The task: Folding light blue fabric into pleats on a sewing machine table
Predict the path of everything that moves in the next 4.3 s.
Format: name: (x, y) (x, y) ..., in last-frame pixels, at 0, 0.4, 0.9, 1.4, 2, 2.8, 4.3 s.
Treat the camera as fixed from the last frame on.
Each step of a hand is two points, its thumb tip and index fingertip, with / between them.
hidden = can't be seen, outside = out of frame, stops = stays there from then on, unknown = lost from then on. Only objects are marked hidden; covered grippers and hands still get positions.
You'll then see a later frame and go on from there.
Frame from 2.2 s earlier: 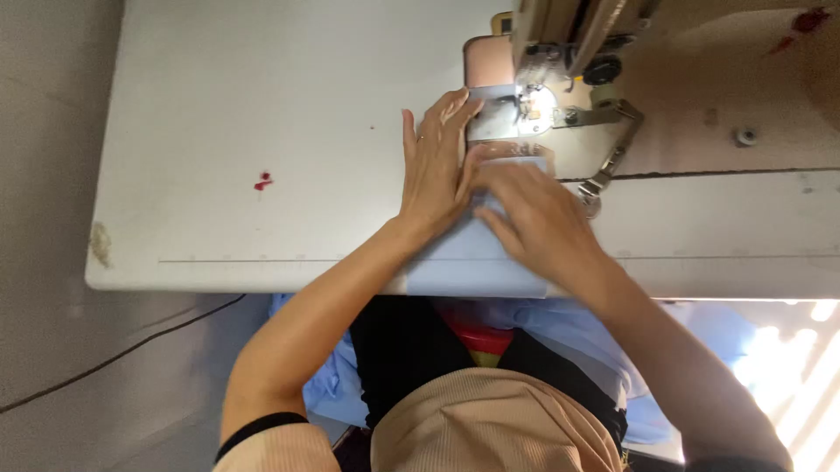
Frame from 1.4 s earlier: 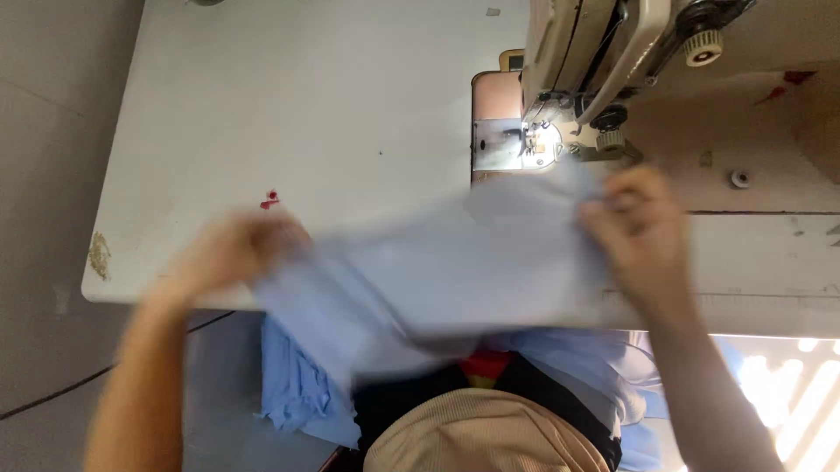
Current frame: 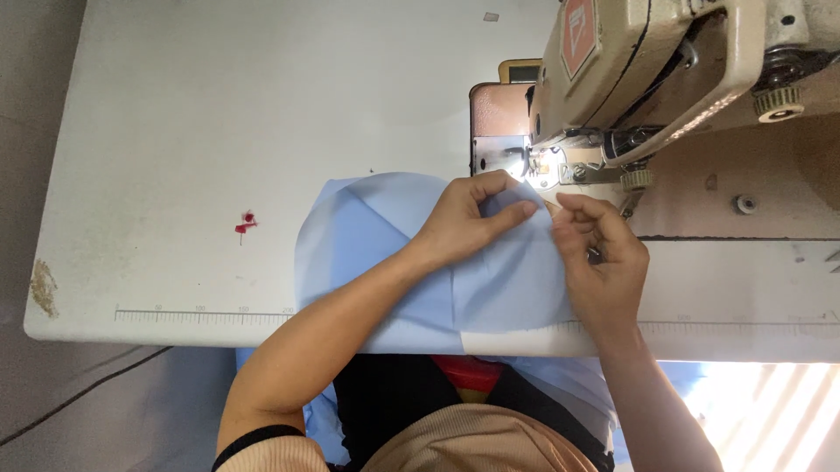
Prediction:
light blue fabric piece: (433, 269) (429, 268) (418, 266) (408, 260) (411, 257) (410, 254) (434, 267)
left hand: (534, 206)/(531, 206) (533, 201)/(530, 203) (502, 157)/(506, 163) (476, 134)/(479, 150) (467, 127)/(472, 142) (512, 165)/(517, 158) (525, 210)/(526, 186)
right hand: (559, 219)/(561, 197) (536, 224)/(541, 204) (530, 230)/(546, 209) (518, 250)/(530, 249) (536, 237)/(538, 238) (525, 281)/(521, 281) (552, 253)/(539, 261)

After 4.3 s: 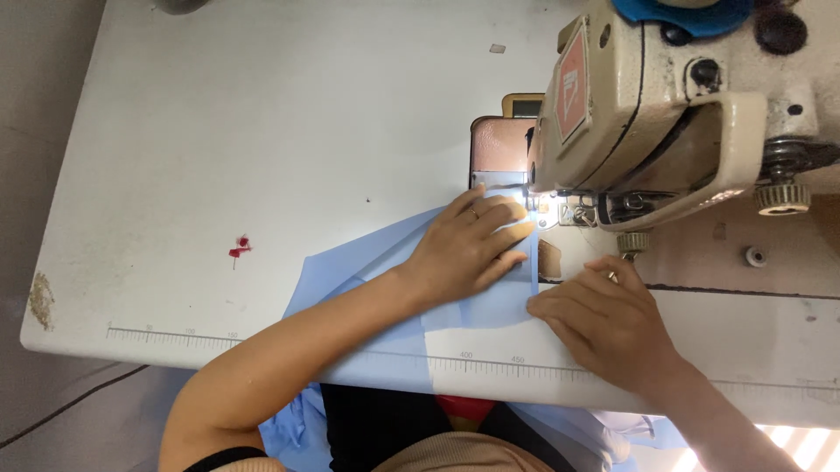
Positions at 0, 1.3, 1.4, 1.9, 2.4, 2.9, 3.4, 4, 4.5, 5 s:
light blue fabric piece: (427, 308) (402, 268) (405, 275) (509, 411) (484, 345) (481, 345) (474, 343) (475, 345) (470, 335) (471, 327)
left hand: (524, 253)/(526, 228) (510, 127)/(502, 97) (492, 129)/(472, 113) (506, 343)/(496, 339) (529, 263)/(532, 255) (537, 262)/(540, 258) (533, 261)/(531, 260) (526, 259)/(519, 257) (516, 236)/(508, 240) (523, 224)/(518, 231)
right hand: (549, 304)/(536, 310) (407, 386)/(399, 374) (428, 395)/(432, 399) (512, 340)/(513, 297) (544, 270)/(550, 245) (556, 263)/(556, 261) (542, 264)/(533, 261) (538, 266)/(536, 265) (529, 265)/(523, 260) (534, 268)/(529, 261)

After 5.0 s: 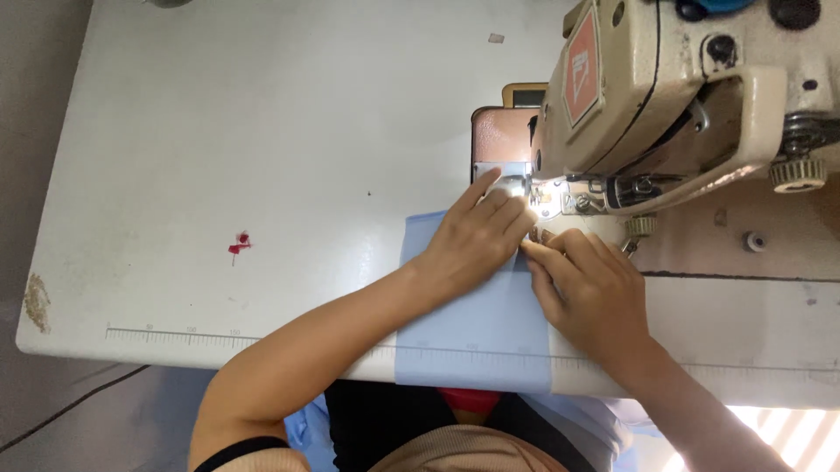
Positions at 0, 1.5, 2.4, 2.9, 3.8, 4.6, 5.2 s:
light blue fabric piece: (475, 317) (473, 311) (498, 289) (478, 291) (475, 264) (468, 262) (458, 257)
metal swing-arm hem guide: (629, 248) (608, 273) (575, 251) (577, 223) stops
left hand: (525, 213)/(520, 221) (510, 223)/(507, 225) (551, 315)/(554, 307) (527, 280)/(524, 280) (528, 337)/(523, 305) (536, 366)/(526, 330) (530, 365)/(526, 333)
right hand: (537, 257)/(531, 249) (622, 268)/(623, 246) (578, 267)/(595, 255) (523, 353)/(528, 343) (517, 468)/(498, 466) outside outside

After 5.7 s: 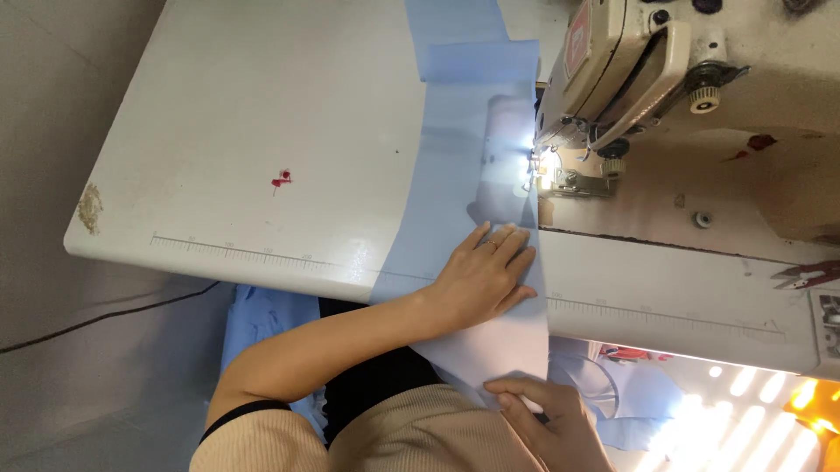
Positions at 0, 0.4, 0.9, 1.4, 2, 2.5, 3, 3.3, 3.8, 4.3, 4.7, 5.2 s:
light blue fabric piece: (470, 197) (459, 197) (453, 198) (447, 194) (439, 195) (432, 196) (431, 187) (434, 185) (432, 176) (428, 174) (434, 177) (436, 175)
left hand: (533, 293)/(524, 254) (535, 285)/(529, 245) (539, 283)/(534, 243) (534, 287)/(530, 248) (532, 284)/(529, 249) (529, 260)/(531, 219) (532, 242)/(530, 209) (533, 243)/(531, 208) (501, 171)/(499, 171) (502, 169)/(510, 168) (526, 181)/(517, 191) (527, 197)/(520, 201)
right hand: (500, 396)/(486, 390) (500, 390)/(484, 388) (501, 391)/(486, 385) (501, 389)/(487, 383) (496, 384)/(482, 382) (497, 383)/(482, 379) (499, 378)/(482, 375) (498, 375)/(483, 370) stops

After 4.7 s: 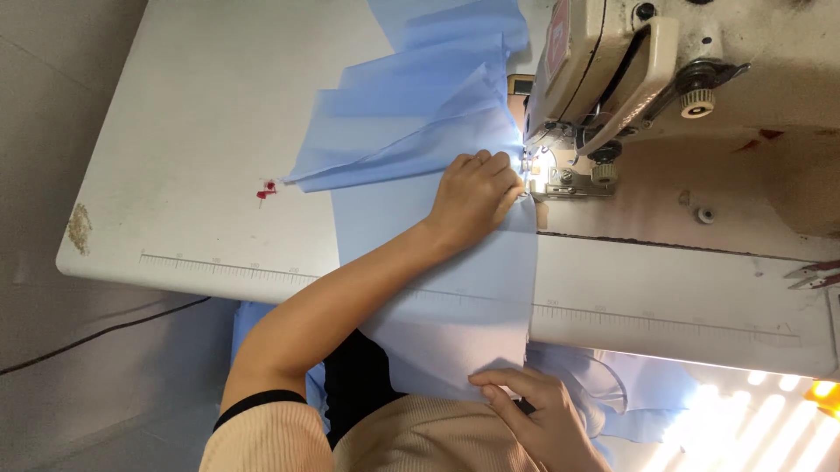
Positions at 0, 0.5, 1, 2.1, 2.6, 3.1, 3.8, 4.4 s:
left hand: (516, 183)/(506, 194) (515, 202)/(508, 205) (510, 176)/(505, 181) (514, 184)/(516, 181) (528, 193)/(514, 197) (523, 179)/(519, 190) (520, 174)/(519, 181) (510, 168)/(509, 175)
right hand: (487, 390)/(472, 384) (486, 385)/(471, 380) (528, 205)/(537, 189) (535, 204)/(540, 205) (547, 179)/(542, 184) (528, 182)/(528, 182) (532, 182)/(522, 179) (546, 259)/(548, 260)

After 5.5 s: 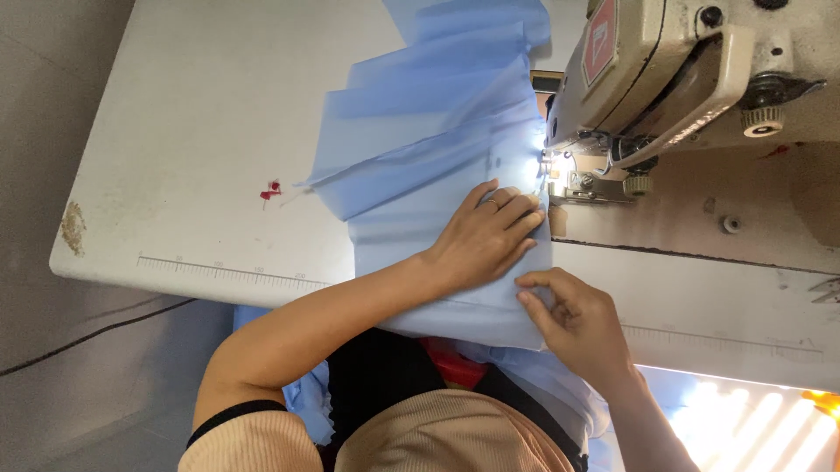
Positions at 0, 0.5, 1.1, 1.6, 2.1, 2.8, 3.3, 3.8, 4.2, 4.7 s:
light blue fabric piece: (427, 184) (436, 184) (401, 188) (402, 188) (401, 190) (398, 190) (407, 192) (418, 191) stops
red-handled thread snips: (827, 291) (827, 291) (792, 277) (770, 268) (719, 258) hidden hidden (528, 201) (535, 194) (533, 192)
left hand: (537, 236)/(540, 217) (523, 160)/(534, 124) (493, 207)/(499, 167) (519, 222)/(498, 167) (522, 257)/(501, 177) (510, 285)/(489, 200) (509, 218)/(498, 216) (494, 189)/(500, 163) (498, 192)/(503, 169) (499, 195)/(504, 174)
right hand: (524, 295)/(519, 286) (658, 245)/(661, 223) (802, 283)/(798, 255) (781, 278)/(777, 254) (749, 261)/(727, 251) (530, 221)/(505, 188) (545, 200)/(531, 178) (520, 212)/(534, 189) (526, 207)/(539, 184) (524, 203)/(539, 183)

